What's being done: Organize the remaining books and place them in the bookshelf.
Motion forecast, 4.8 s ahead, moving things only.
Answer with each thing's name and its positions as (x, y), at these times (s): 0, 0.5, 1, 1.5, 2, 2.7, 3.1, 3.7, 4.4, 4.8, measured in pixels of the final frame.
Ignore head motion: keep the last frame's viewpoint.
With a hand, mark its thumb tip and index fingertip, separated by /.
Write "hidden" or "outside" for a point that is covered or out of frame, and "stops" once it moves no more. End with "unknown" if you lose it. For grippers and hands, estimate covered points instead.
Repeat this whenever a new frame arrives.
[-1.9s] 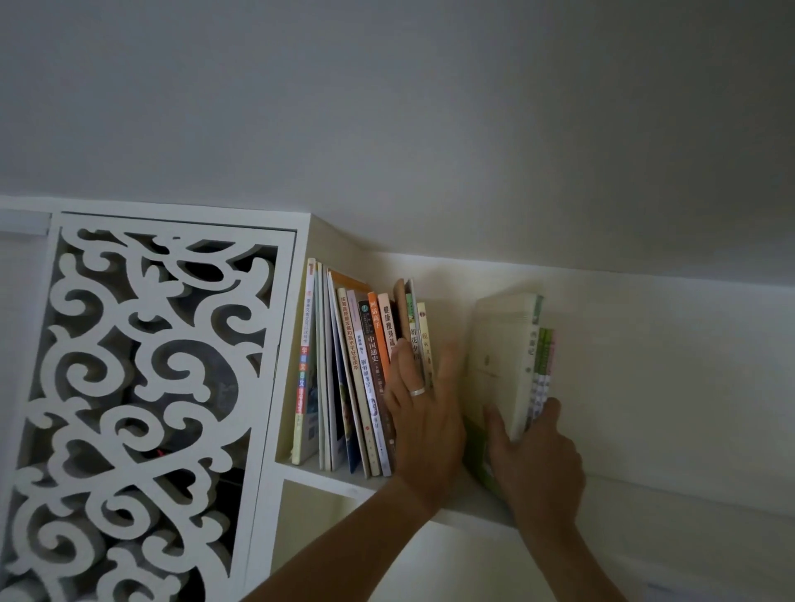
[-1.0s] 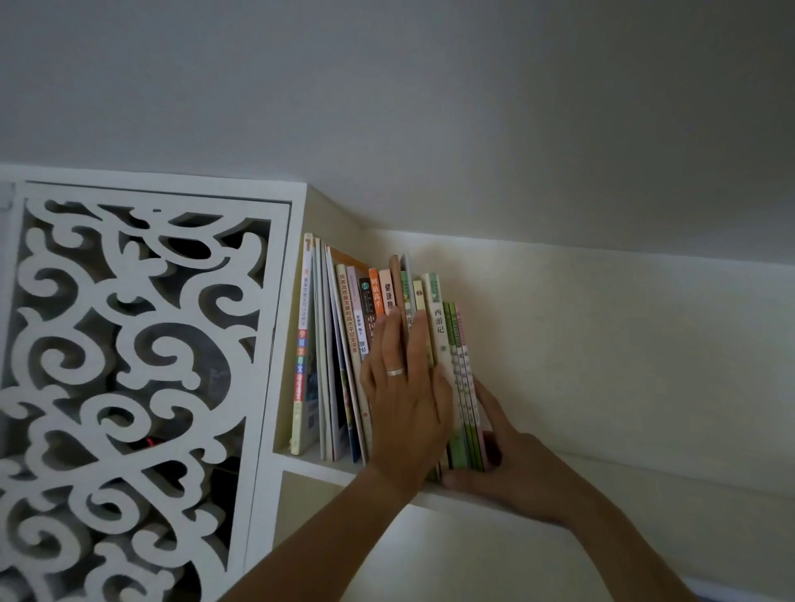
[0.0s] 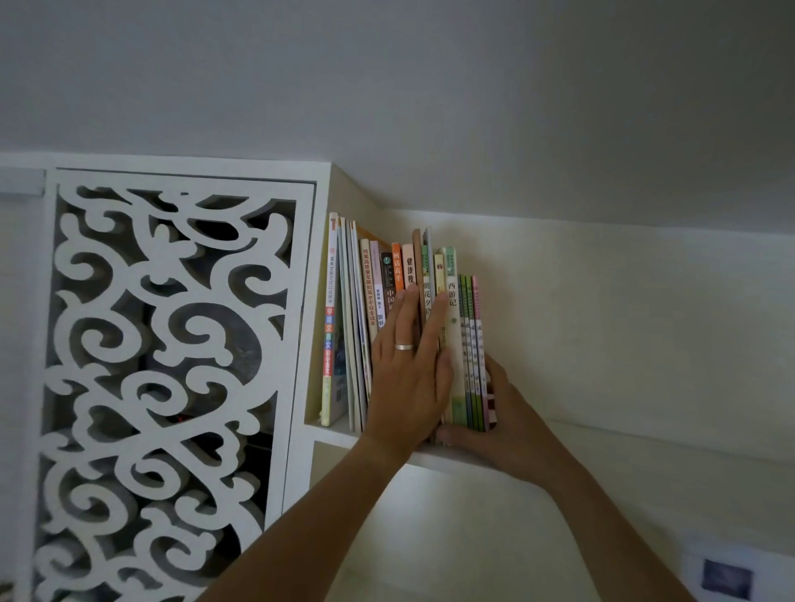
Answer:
bundle of green and cream books: (466, 348) (485, 339) (509, 333) (480, 331) stops
lavender-grey magazine: (432, 292) (450, 312) (464, 316) (454, 315) (457, 318) stops
thin blue-covered magazine: (347, 323) (347, 323) (347, 323) (347, 323) (347, 323) (354, 265) (341, 273) (338, 284) (333, 288) (347, 292)
dark-spined book: (390, 298) (390, 298) (390, 298) (390, 298) (390, 298) (404, 327) (404, 340) stops
thin brown booklet: (419, 279) (419, 279) (419, 279) (438, 313) stops
orange-spined book: (399, 273) (399, 273) (399, 273) (399, 273) (399, 273) (414, 309) (414, 316) stops
peach-covered book: (410, 271) (410, 271) (410, 271) (426, 314) (430, 314) (433, 316) stops
left hand: (444, 344)/(433, 295) (430, 373)/(419, 327) (404, 356)/(382, 304) (430, 359)/(388, 296) (401, 368)/(376, 314) (389, 342)/(358, 302) (366, 347)/(343, 308) (370, 351)/(338, 302) (378, 357)/(370, 307) (362, 381)/(371, 315)
right hand: (435, 439)/(463, 349) (448, 423)/(503, 326) (470, 394)/(526, 333) (426, 397)/(508, 332) (426, 392)/(511, 334) (422, 395)/(502, 337) (424, 395)/(500, 340) (425, 396)/(498, 343) stops

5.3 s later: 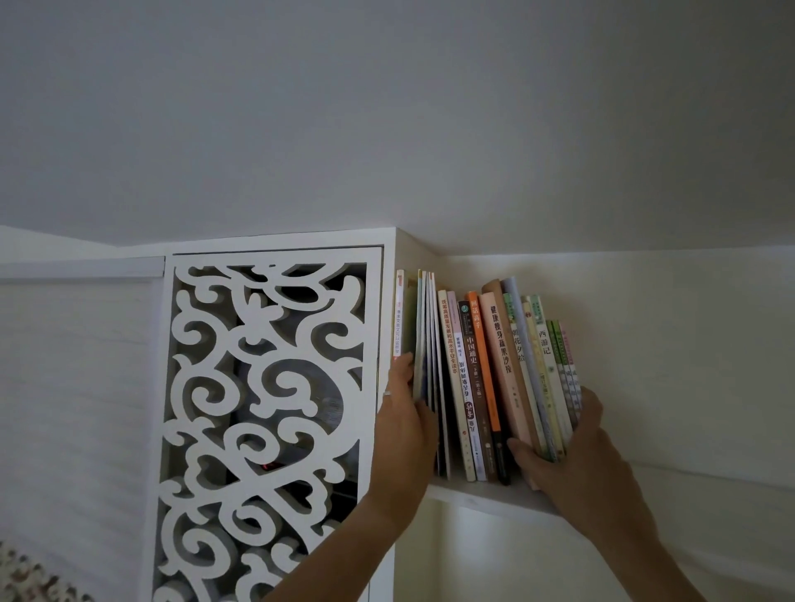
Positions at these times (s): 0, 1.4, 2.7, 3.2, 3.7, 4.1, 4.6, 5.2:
thin blue-covered magazine: (420, 354) (435, 353) (427, 396) (422, 397) (430, 334) (436, 371) (432, 368) (425, 366)
left hand: (419, 390)/(417, 355) (450, 432)/(424, 391) (447, 465)/(432, 411) (384, 366)/(398, 370) (458, 395)/(427, 342) (442, 369)/(432, 385) (431, 377)/(426, 384) (431, 388)/(422, 363)

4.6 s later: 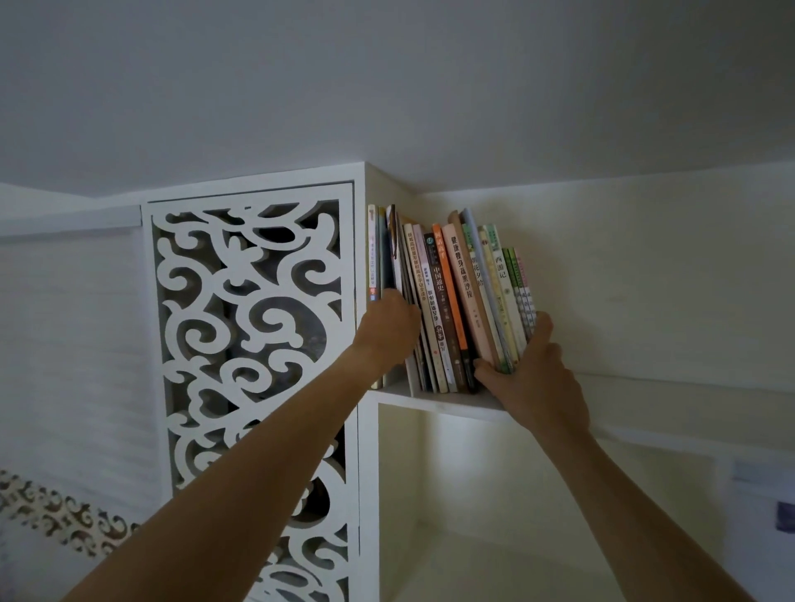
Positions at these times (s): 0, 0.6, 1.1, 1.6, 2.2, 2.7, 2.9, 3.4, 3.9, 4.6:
lavender-grey magazine: (487, 290) (488, 285) (489, 284) (478, 282) (476, 288) (473, 286) (473, 290) (472, 291) (473, 292) (466, 283)
dark-spined book: (445, 310) (445, 310) (445, 310) (445, 310) (445, 310) (441, 311) (440, 311) (438, 301) (439, 290) (436, 281)
thin brown booklet: (472, 288) (474, 286) (473, 286) (464, 292) (463, 293) (463, 294) (465, 296) (466, 297) (465, 292) (459, 264)
orange-spined book: (451, 288) (451, 288) (451, 288) (451, 288) (451, 288) (445, 287) (445, 287) (446, 286) (443, 272) (441, 263)
peach-covered book: (466, 294) (467, 292) (467, 291) (457, 296) (457, 299) (455, 301) (457, 303) (457, 302) (452, 285) (449, 266)
left hand: (405, 305)/(401, 313) (404, 314)/(397, 293) (424, 328)/(416, 314) (432, 338)/(396, 304) (446, 355)/(433, 311) (433, 353)/(424, 311) (430, 349)/(423, 311) (455, 344)/(424, 314) (478, 331)/(457, 305) (477, 324)/(462, 299)
right hand: (474, 363)/(536, 315) (475, 363)/(537, 313) (473, 355)/(536, 315) (467, 356)/(522, 313) (464, 376)/(516, 322) (469, 377)/(517, 322) (472, 375)/(516, 320) (478, 351)/(515, 320) (496, 335)/(517, 320) (487, 345)/(516, 326)

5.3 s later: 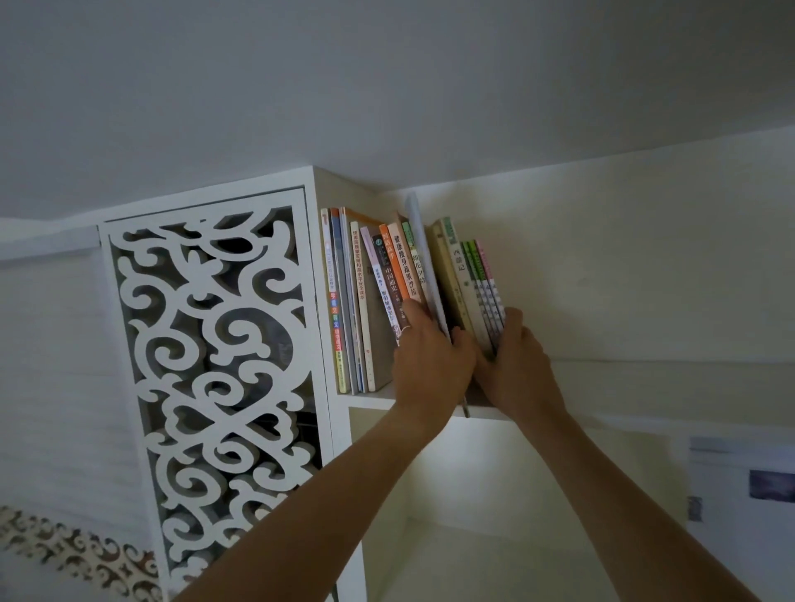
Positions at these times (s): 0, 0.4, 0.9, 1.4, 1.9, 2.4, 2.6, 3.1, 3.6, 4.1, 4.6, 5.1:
bundle of green and cream books: (476, 292) (472, 287) (449, 288) (450, 297) (452, 303) (458, 299) (460, 300) (497, 296) (495, 297) (482, 299) (479, 300) (450, 294)
lavender-grey magazine: (432, 292) (403, 302) (302, 294) (255, 312) (258, 316) (268, 310) (274, 307) (359, 289) (361, 283) (351, 273) (330, 260) (330, 260)
dark-spined book: (393, 285) (393, 285) (386, 292) (379, 299) (380, 299) (389, 295) (392, 292) (429, 284) (429, 283) (417, 289) (411, 297) (387, 301)
thin brown booklet: (410, 257) (408, 268) (406, 283) (401, 277) (401, 276) (410, 269) (413, 268) (455, 260) (453, 260) (440, 266) (436, 289) (408, 287)
orange-spined book: (396, 264) (396, 264) (396, 264) (396, 287) (394, 286) (402, 283) (404, 280) (441, 273) (440, 274) (426, 279) (419, 287) (391, 283)
peach-covered book: (406, 264) (406, 270) (406, 278) (406, 285) (406, 280) (414, 278) (417, 276) (455, 268) (453, 270) (441, 273) (437, 295) (411, 294)
left hand: (450, 324)/(430, 305) (414, 328)/(404, 289) (324, 329)/(310, 303) (291, 347)/(272, 314) (294, 350)/(275, 318) (309, 346)/(293, 317) (324, 341)/(311, 315) (390, 322)/(377, 299) (373, 318)/(348, 274) (398, 316)/(387, 293) (415, 310)/(396, 288) (396, 314)/(358, 271)
right hand: (457, 337)/(499, 321) (460, 339)/(492, 330) (418, 333)/(475, 303) (368, 350)/(455, 293) (367, 346)/(448, 290) (383, 341)/(455, 281) (384, 331)/(465, 277) (408, 321)/(501, 277) (414, 327)/(496, 278) (403, 324)/(486, 278) (437, 381)/(502, 301) (400, 381)/(462, 329)

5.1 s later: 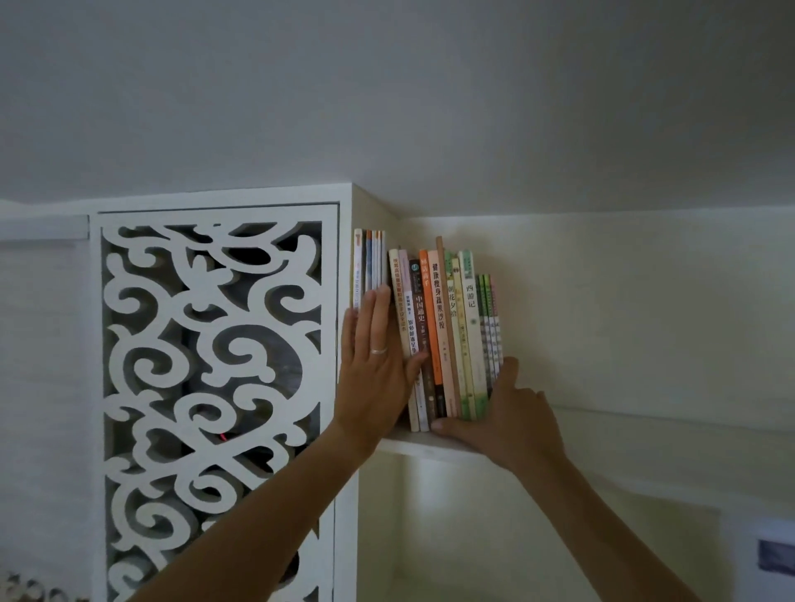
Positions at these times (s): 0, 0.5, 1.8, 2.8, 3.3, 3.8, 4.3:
bundle of green and cream books: (482, 333) (499, 336) (499, 333) (565, 322) (562, 320) (555, 322) (511, 333)
dark-spined book: (425, 335) (408, 334) (433, 323) (488, 358) (497, 343) (460, 325) (456, 320)
thin brown booklet: (448, 323) (462, 325) (460, 325) (532, 305) (529, 310) (521, 311) (476, 322)
orange-spined book: (432, 317) (430, 309) (430, 309) (440, 299) (449, 289) (437, 289) (429, 290)
peach-covered book: (442, 329) (432, 332) (470, 337) (513, 337) (522, 334) (522, 332) (487, 333)
left hand: (422, 348)/(386, 298) (416, 353)/(410, 313) (433, 314)/(399, 272) (451, 373)/(424, 305) (470, 359)/(437, 307) (447, 357)/(422, 312) (447, 345)/(422, 316)
right hand: (425, 424)/(489, 371) (445, 424)/(497, 364) (450, 423)/(519, 327) (493, 382)/(560, 370) (491, 380)/(561, 368) (488, 384)/(557, 362) (467, 406)/(522, 357)

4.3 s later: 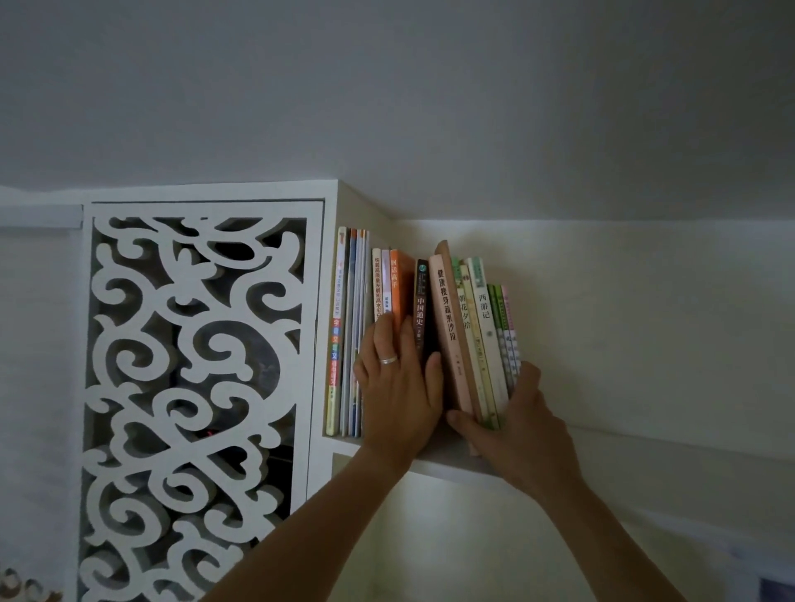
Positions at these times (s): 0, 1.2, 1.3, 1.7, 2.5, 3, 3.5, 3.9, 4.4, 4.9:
bundle of green and cream books: (497, 341) (478, 347) (482, 346) (476, 346) (476, 347) (471, 349) (464, 341) (476, 341) (503, 346) (496, 347)
dark-spined book: (424, 323) (398, 317) (398, 317) (398, 317) (398, 317) (398, 317) (398, 317) (406, 329) (442, 319) (434, 317)
thin brown booklet: (461, 329) (436, 338) (435, 337) (431, 332) (435, 321) (408, 326) (340, 307) (339, 313) (381, 321) (385, 299)
orange-spined book: (399, 288) (399, 288) (399, 288) (399, 288) (399, 288) (399, 288) (399, 288) (384, 328) (424, 316) (416, 312)
peach-covered book: (450, 338) (412, 300) (412, 300) (412, 300) (412, 300) (412, 300) (412, 300) (413, 322) (452, 314) (444, 309)
left hand: (428, 351)/(406, 320) (446, 375)/(418, 315) (449, 383)/(418, 315) (446, 377)/(424, 320) (432, 364)/(415, 306) (408, 376)/(375, 282) (348, 366)/(291, 270) (363, 379)/(296, 277) (377, 359)/(362, 303) (395, 356)/(380, 312)
right hand: (446, 416)/(508, 368) (445, 417)/(494, 368) (446, 414)/(492, 370) (442, 418)/(485, 374) (444, 416)/(490, 372) (434, 416)/(492, 373) (372, 399)/(491, 358) (385, 371)/(486, 336) (409, 363)/(514, 335) (401, 365)/(507, 335)

